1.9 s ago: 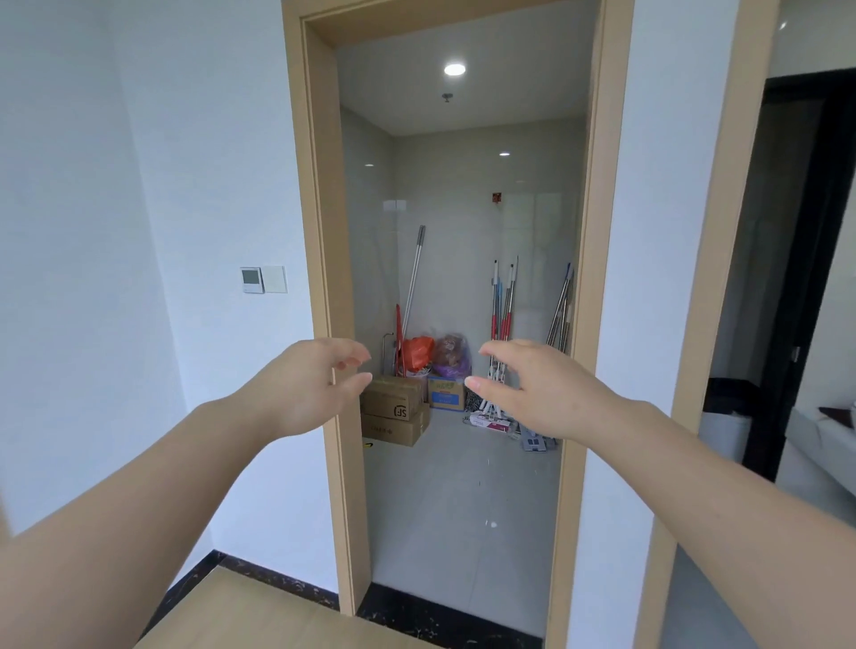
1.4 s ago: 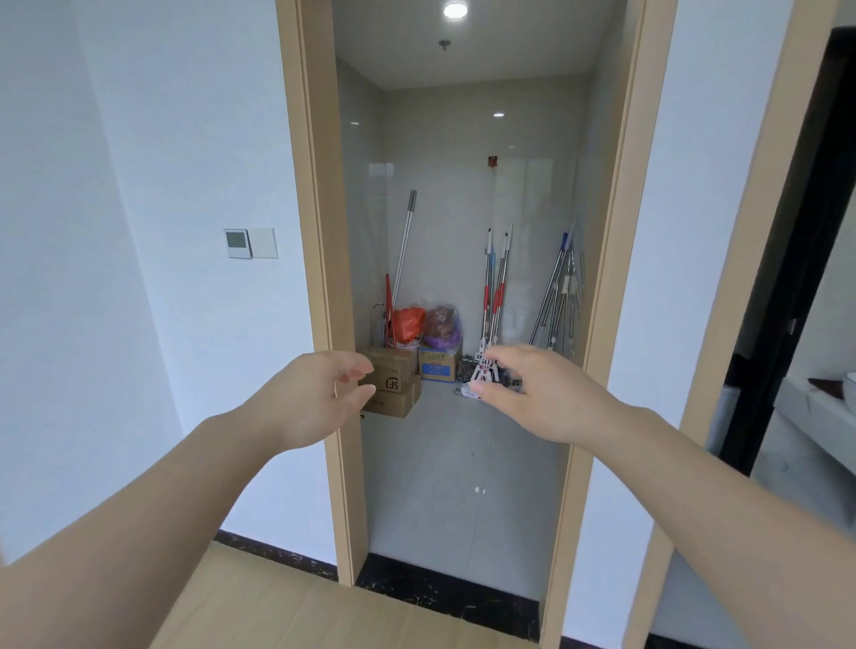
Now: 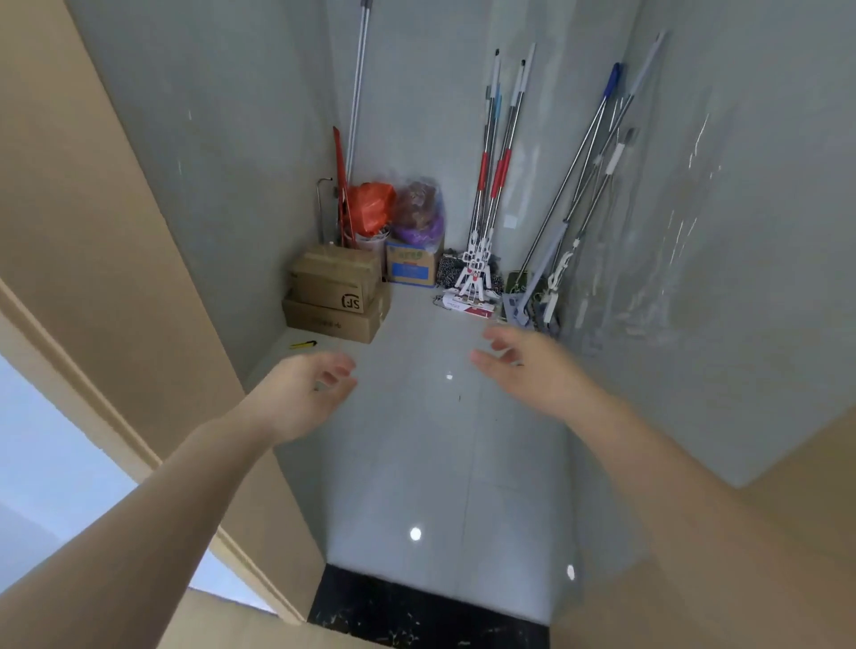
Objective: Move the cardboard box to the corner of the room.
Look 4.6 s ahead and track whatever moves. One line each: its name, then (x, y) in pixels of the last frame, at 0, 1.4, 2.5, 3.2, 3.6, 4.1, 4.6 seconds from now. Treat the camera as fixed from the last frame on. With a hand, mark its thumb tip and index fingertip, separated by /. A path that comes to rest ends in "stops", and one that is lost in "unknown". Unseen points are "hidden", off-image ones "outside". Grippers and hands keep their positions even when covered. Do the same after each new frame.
left hand: (351, 378)/(353, 369) (410, 233)/(411, 232) (408, 199)/(409, 199) (351, 192)/(350, 194) (339, 208)/(340, 210) (361, 235)/(359, 236) (351, 271)/(350, 283)
right hand: (466, 353)/(478, 335) (457, 225)/(460, 228) (443, 176)/(442, 180) (389, 172)/(393, 174) (346, 191)/(342, 195) (326, 217)/(319, 221) (318, 252)/(307, 250)

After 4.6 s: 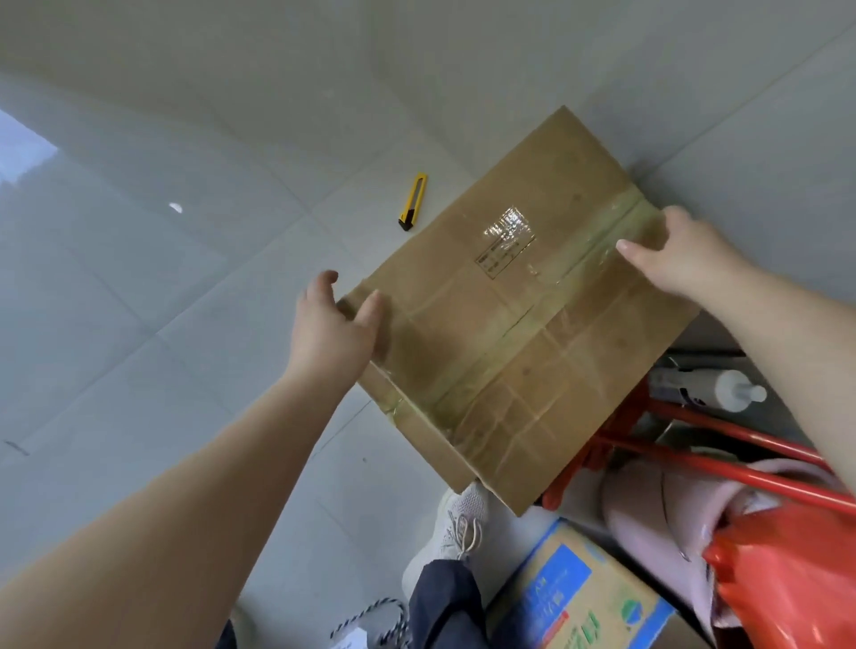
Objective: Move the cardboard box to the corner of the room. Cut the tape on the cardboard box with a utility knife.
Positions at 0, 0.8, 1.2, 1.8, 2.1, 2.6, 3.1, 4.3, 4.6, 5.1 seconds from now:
taped SF cardboard box: (522, 308) (471, 307) (263, 307) (10, 285) (19, 275) (32, 249) (47, 244) (3, 260) stops
left hand: (373, 286)/(331, 267) (309, 266)/(288, 275) outside outside outside outside outside (197, 214)/(200, 216) (214, 207)/(211, 214) (233, 205)/(234, 210)
right hand: (616, 241)/(664, 217) (593, 219)/(633, 245) (375, 169)/(447, 204) (112, 157)/(209, 178) (87, 146)/(188, 161) (88, 162)/(174, 173) (110, 184)/(173, 184) (370, 204)/(378, 201) (400, 209)/(409, 208) (396, 220)/(409, 215)

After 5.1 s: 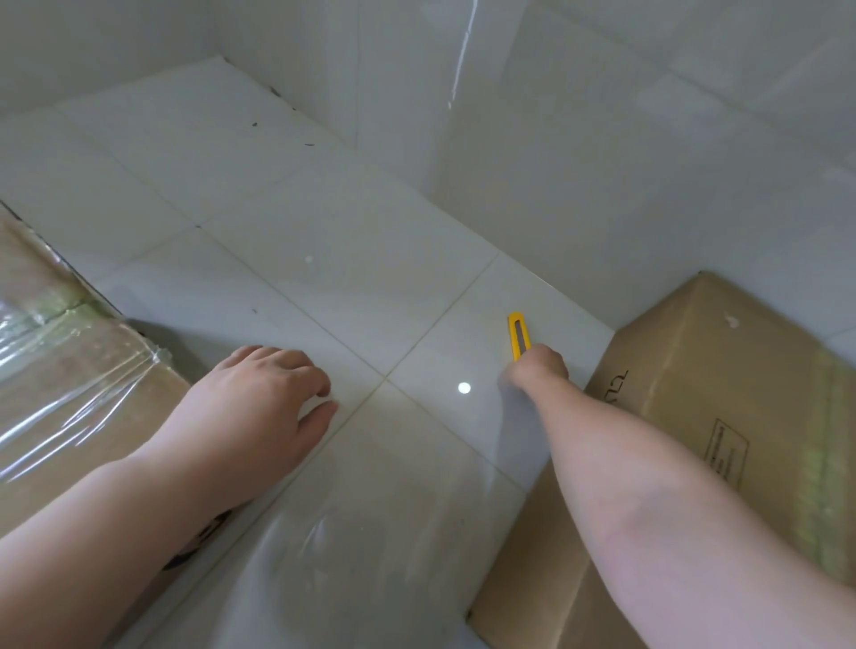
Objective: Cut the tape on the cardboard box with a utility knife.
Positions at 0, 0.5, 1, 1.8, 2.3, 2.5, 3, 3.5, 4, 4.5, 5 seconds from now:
yellow utility knife: (520, 343) (473, 302) (198, 291) outside outside outside (215, 368) (147, 365) (134, 368) (139, 371) (165, 388)
left hand: (334, 401)/(318, 406) (251, 419)/(228, 448) (124, 484)/(163, 465) outside outside outside (138, 513)/(163, 489) (120, 534)/(145, 484) (121, 538)/(143, 485) (119, 546)/(146, 478) outside/(15, 393)
right hand: (514, 377)/(525, 367) (472, 317)/(467, 321) (210, 315)/(187, 333) outside outside outside (201, 358)/(196, 383) (136, 349)/(133, 379) (126, 352)/(118, 386) (121, 352)/(115, 386) (145, 371)/(142, 401)

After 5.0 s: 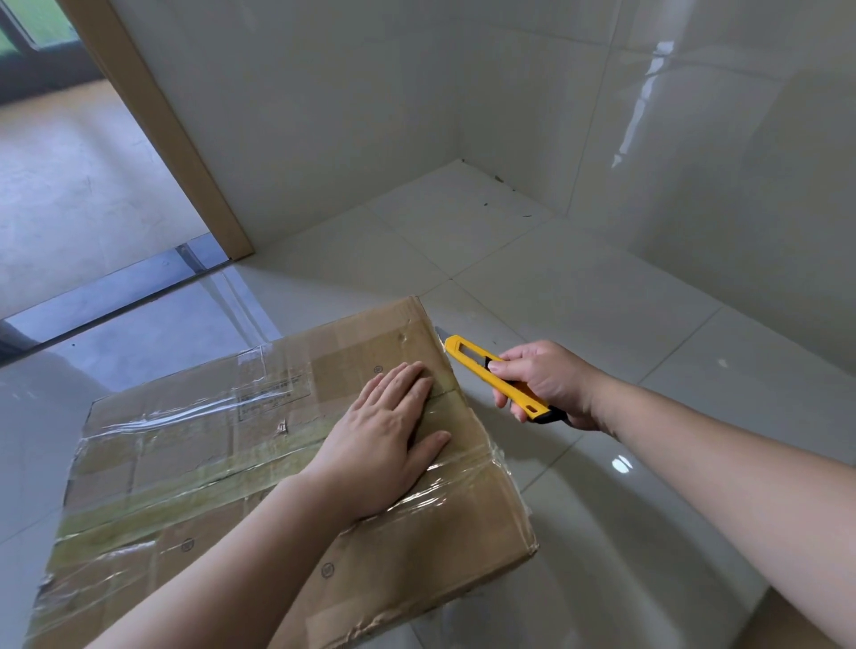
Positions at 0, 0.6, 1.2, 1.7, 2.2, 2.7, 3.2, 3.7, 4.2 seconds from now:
yellow utility knife: (496, 377) (523, 388) (531, 410) (540, 427) (541, 431) (533, 429) (530, 430) (537, 436) (543, 446)
left hand: (450, 429)/(435, 364) (464, 436)/(464, 394) (447, 410)/(433, 364) (427, 413)/(411, 352) (421, 359)/(459, 328) (425, 344)/(442, 353) (426, 337)/(439, 347) (426, 336)/(435, 349) (421, 341)/(429, 348)
right hand: (490, 363)/(489, 382) (517, 379)/(510, 395) (524, 401)/(519, 421) (532, 418)/(532, 439) (533, 420)/(533, 442) (532, 418)/(532, 438) (528, 418)/(534, 443) (532, 426)/(547, 451) (535, 435)/(549, 460)

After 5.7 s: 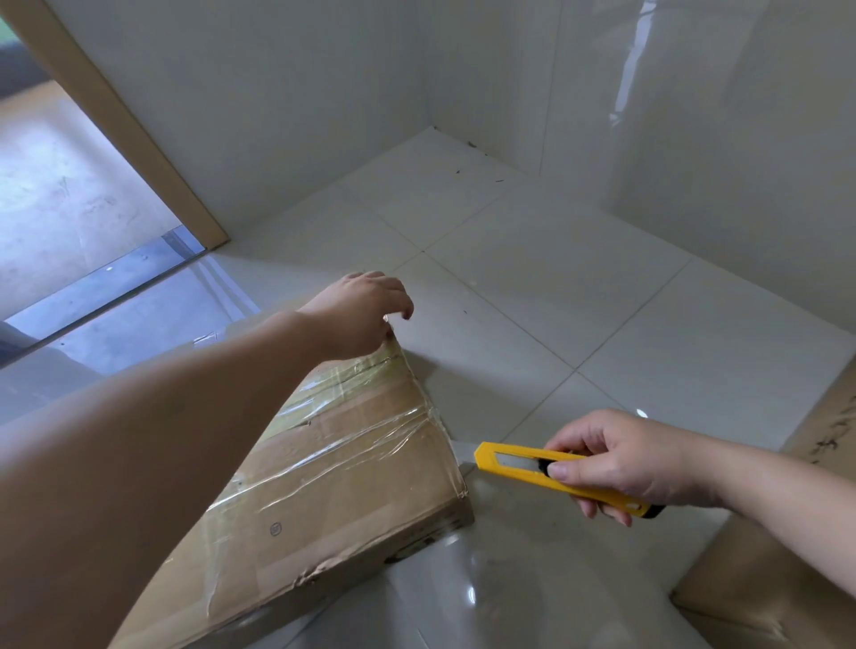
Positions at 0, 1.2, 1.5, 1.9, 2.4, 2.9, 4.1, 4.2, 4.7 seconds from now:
taped SF cardboard box: (281, 462) (281, 462) (281, 462) (281, 451) (285, 451) (299, 388) (389, 333) (401, 326) (431, 321)
yellow utility knife: (552, 475) (447, 413) (362, 422) (321, 476) (292, 560) (360, 364) (632, 408) (649, 412) (657, 362)
left hand: (379, 322)/(406, 319) (202, 370)/(241, 340) (127, 404)/(125, 369) (111, 412)/(102, 388) (125, 392)/(117, 370) (151, 397)/(120, 378) (443, 509)/(400, 457) (467, 519)/(437, 451) (506, 523)/(498, 403)
right hand: (547, 476)/(555, 491) (444, 414)/(438, 430) (364, 425)/(364, 439) (331, 493)/(332, 498) (302, 579)/(296, 551) (357, 383)/(393, 391) (629, 386)/(621, 407) (647, 390)/(634, 409) (659, 344)/(640, 351)

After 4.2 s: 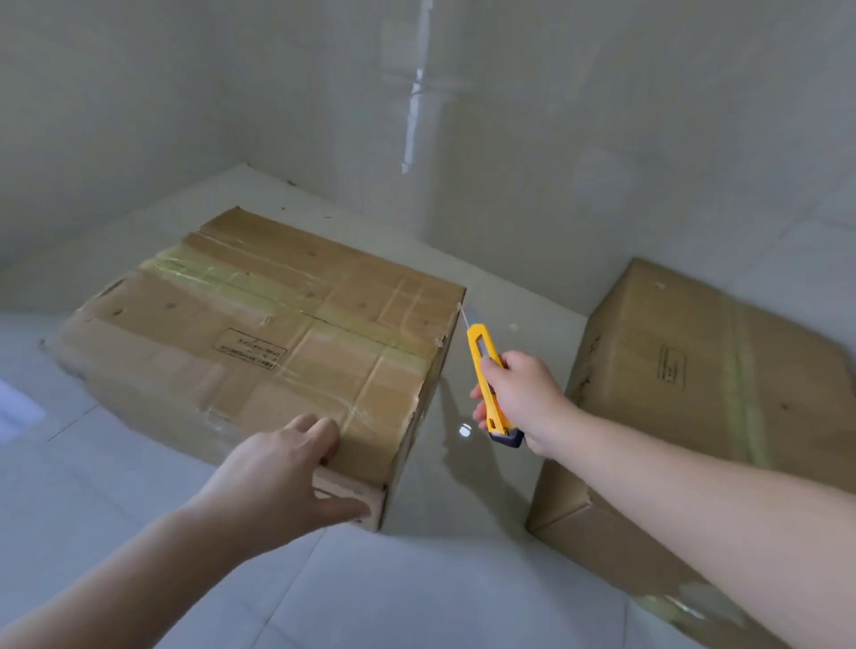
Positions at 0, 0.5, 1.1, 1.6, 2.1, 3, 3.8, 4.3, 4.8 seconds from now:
taped SF cardboard box: (274, 345) (300, 343) stops
yellow utility knife: (490, 377) (486, 344) (479, 341) (480, 361) (484, 378) (483, 412) (496, 511) (500, 413) (414, 377)
left hand: (376, 503)/(332, 457) (407, 497)/(375, 404) (398, 472)/(380, 365) (404, 467)/(381, 362) (407, 467)/(381, 363) (411, 460)/(383, 363) (408, 463)/(382, 365) (284, 374)/(247, 339) (142, 346)/(85, 331)
right hand: (485, 361)/(480, 378) (485, 329)/(474, 338) (480, 325)/(469, 334) (479, 346)/(467, 352) (481, 361)/(469, 369) (475, 392)/(466, 408) (477, 491)/(483, 515) (484, 397)/(489, 423) (400, 355)/(421, 380)

